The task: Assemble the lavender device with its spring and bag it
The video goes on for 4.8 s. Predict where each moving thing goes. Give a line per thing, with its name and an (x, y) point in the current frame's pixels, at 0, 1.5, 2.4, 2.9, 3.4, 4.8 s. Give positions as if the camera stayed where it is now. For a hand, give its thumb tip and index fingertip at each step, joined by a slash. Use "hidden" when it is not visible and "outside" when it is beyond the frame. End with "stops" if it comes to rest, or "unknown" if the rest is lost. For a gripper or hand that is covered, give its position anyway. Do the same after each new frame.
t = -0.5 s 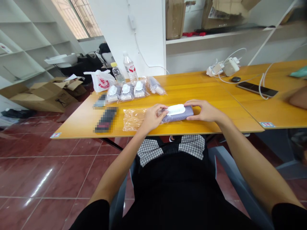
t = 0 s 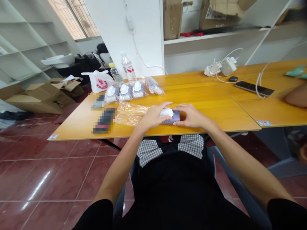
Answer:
lavender device with white oval top: (169, 116) (174, 113) (175, 114) (174, 113) (168, 112) (164, 117)
clear plastic bag: (134, 116) (134, 116) (174, 114) (175, 113) (174, 112) (170, 112)
left hand: (172, 117)/(173, 104) (171, 125)/(178, 102) (185, 116)/(190, 104) (165, 122)/(168, 106) (169, 120)/(171, 100) (156, 110)/(156, 109)
right hand: (173, 124)/(169, 112) (175, 120)/(176, 116) (189, 110)/(190, 110) (185, 104)/(185, 105) (177, 102)/(176, 102) (196, 98)/(196, 92)

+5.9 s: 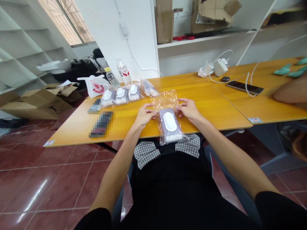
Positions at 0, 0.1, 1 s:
right hand: (173, 107)/(176, 101) (173, 108)/(175, 102) (172, 107)/(176, 109)

